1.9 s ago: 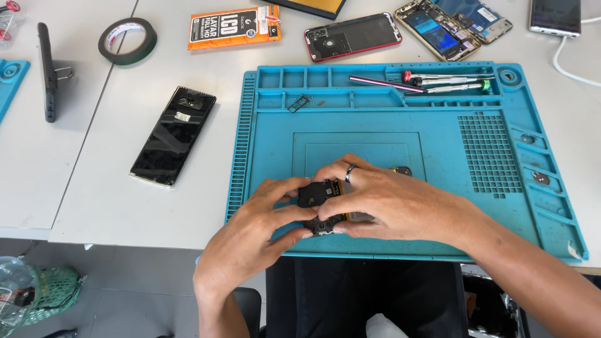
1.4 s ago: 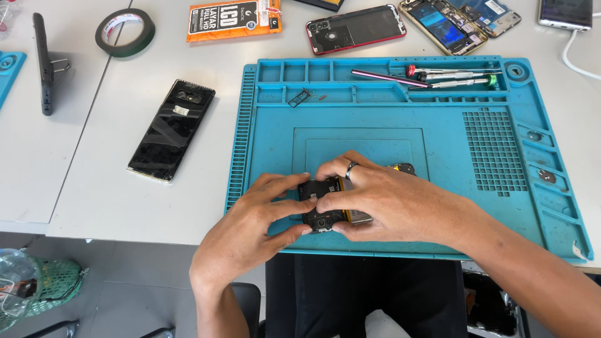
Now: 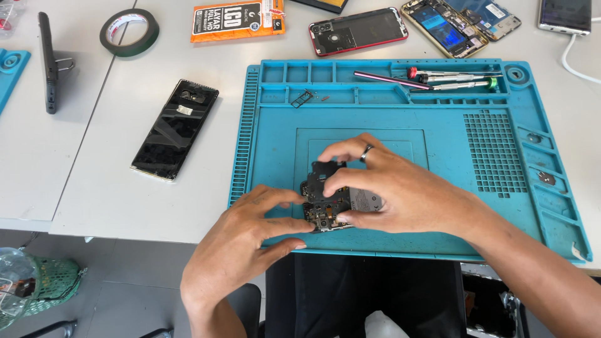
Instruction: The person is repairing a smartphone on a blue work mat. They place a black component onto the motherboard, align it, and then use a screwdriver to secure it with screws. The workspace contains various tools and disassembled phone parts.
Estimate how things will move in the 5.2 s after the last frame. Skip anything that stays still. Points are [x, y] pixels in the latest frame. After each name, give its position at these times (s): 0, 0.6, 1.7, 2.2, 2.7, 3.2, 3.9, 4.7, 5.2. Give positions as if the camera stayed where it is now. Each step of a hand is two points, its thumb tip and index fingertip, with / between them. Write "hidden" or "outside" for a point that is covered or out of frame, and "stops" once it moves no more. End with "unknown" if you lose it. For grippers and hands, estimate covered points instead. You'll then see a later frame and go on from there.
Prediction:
black motherboard cover: [325, 182] [327, 202] [323, 205] [323, 203] [323, 204] [323, 204] [323, 205] [323, 202] [327, 199]
right hand: [342, 222]/[331, 199] [345, 237]/[330, 216] [341, 240]/[324, 219] [340, 237]/[329, 221] [335, 233]/[333, 222] [337, 232]/[331, 222] [338, 225]/[328, 212] [339, 220]/[332, 208] [341, 222]/[334, 206]

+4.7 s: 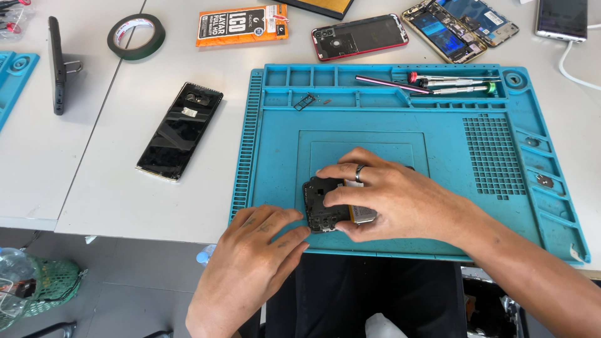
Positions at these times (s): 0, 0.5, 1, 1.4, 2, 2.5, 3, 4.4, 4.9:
black motherboard cover: [325, 202] [328, 199] [329, 200] [332, 186] [336, 179] [327, 205] stops
left hand: [304, 244]/[306, 234] [300, 245]/[309, 230] [299, 244]/[309, 228] [294, 246]/[310, 218] [284, 231]/[307, 215] [276, 215]/[307, 212] [275, 206]/[297, 198] [322, 242]/[332, 230] [325, 238]/[331, 229]
right hand: [341, 220]/[333, 207] [342, 221]/[335, 205] [340, 220]/[326, 206] [340, 212]/[329, 193] [343, 207]/[336, 187] [340, 227]/[327, 207] [338, 226]/[326, 208] [342, 226]/[336, 224] [347, 226]/[338, 223]

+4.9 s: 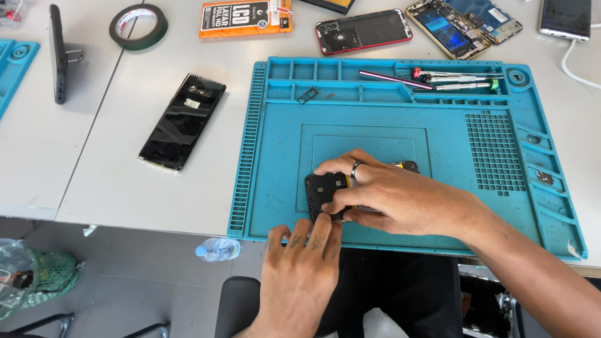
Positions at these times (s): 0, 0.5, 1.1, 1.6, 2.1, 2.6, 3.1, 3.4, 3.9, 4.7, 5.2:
opened smartphone with white battery: [362, 193] [364, 193] [363, 196] [363, 197] [370, 193] [374, 191] [374, 190] [372, 191] [371, 192] stops
red-capped precision screwdriver: [445, 77] [445, 77] [445, 77] [445, 77] [445, 77] [437, 77] [437, 80] [445, 59] [432, 72] [455, 77] [381, 194]
pink metal pry tool: [395, 79] [395, 79] [395, 79] [395, 79] [395, 79] [398, 76] [395, 87] [392, 88] [391, 96] [427, 73] [440, 81]
left hand: [327, 229]/[333, 220] [325, 220]/[324, 187] [314, 219]/[319, 193] [309, 219]/[319, 189] [355, 226]/[327, 172] [351, 219]/[329, 172] [348, 221]/[330, 173] [330, 220]/[321, 169] [330, 232]/[318, 184] [334, 223]/[317, 179] [334, 227]/[314, 183]
right hand: [349, 218]/[340, 214] [345, 220]/[329, 184] [347, 222]/[346, 200] [344, 221]/[345, 204] [363, 211]/[348, 201] [434, 82]/[423, 66] [424, 88]/[425, 82] [446, 69]/[439, 50] [419, 81]/[413, 70] [440, 80]/[438, 66] [366, 232]/[348, 169]

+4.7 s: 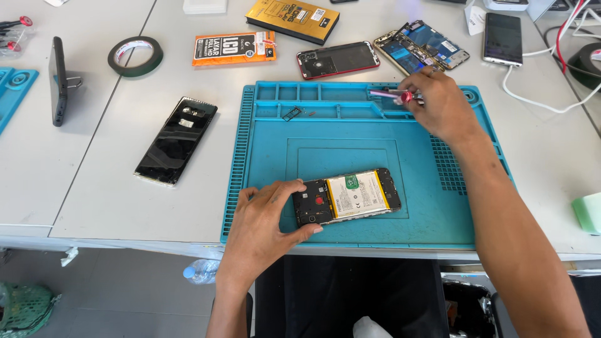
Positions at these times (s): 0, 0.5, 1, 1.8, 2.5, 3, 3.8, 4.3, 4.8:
red-capped precision screwdriver: [416, 99] [358, 199] [363, 191] [322, 77] [338, 86] [351, 141] [348, 145] [330, 166] [326, 162]
left hand: [318, 227]/[301, 188] [318, 231]/[299, 191] [316, 229]/[304, 190] [329, 227]/[314, 182] stops
right hand: [404, 102]/[401, 90] [347, 235]/[329, 178] [344, 213]/[335, 176] [310, 94]/[328, 32] [323, 106]/[341, 59] [335, 157]/[356, 115] [331, 163]/[351, 123] [324, 182]/[321, 149] [323, 178]/[320, 145]

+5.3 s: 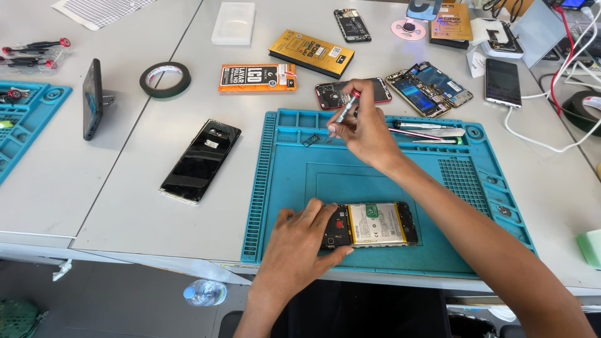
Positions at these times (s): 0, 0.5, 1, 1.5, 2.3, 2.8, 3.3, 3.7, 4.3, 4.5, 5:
red-capped precision screwdriver: [345, 113] [365, 119] [373, 173] [372, 177] [363, 191] [356, 190] [356, 177] [333, 109] [329, 112] [349, 110] [391, 126]
left hand: [351, 248]/[333, 208] [350, 246]/[333, 209] [352, 249]/[336, 212] [351, 248]/[340, 208] [350, 247]/[329, 220] stops
right hand: [330, 127]/[344, 96] [346, 132]/[369, 100] [353, 187]/[374, 151] [351, 188]/[374, 158] [359, 201]/[361, 182] [354, 201]/[347, 180] [350, 196]/[349, 159] [323, 120]/[333, 91] [318, 123]/[327, 95] [334, 125]/[350, 85] [375, 130]/[385, 125]

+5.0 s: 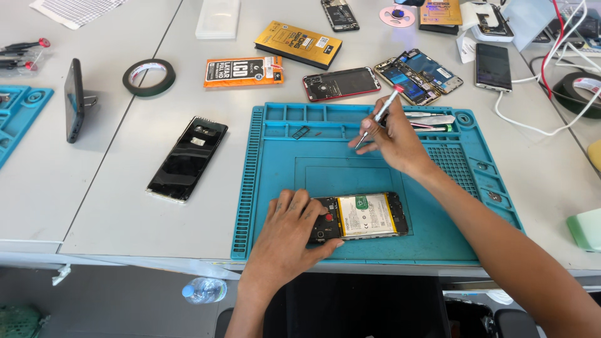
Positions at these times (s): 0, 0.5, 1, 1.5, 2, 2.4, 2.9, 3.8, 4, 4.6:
red-capped precision screwdriver: [379, 115] [367, 127] [350, 157] [345, 172] [344, 174] [342, 182] [343, 197] [374, 132] [370, 130] [374, 133]
right hand: [363, 121]/[373, 115] [353, 143]/[358, 132] [334, 178]/[342, 126] [326, 196]/[336, 148] [325, 198]/[335, 151] [326, 212]/[334, 159] [335, 217]/[336, 186] [364, 143]/[376, 112] [359, 141]/[373, 114] [362, 145]/[379, 113]

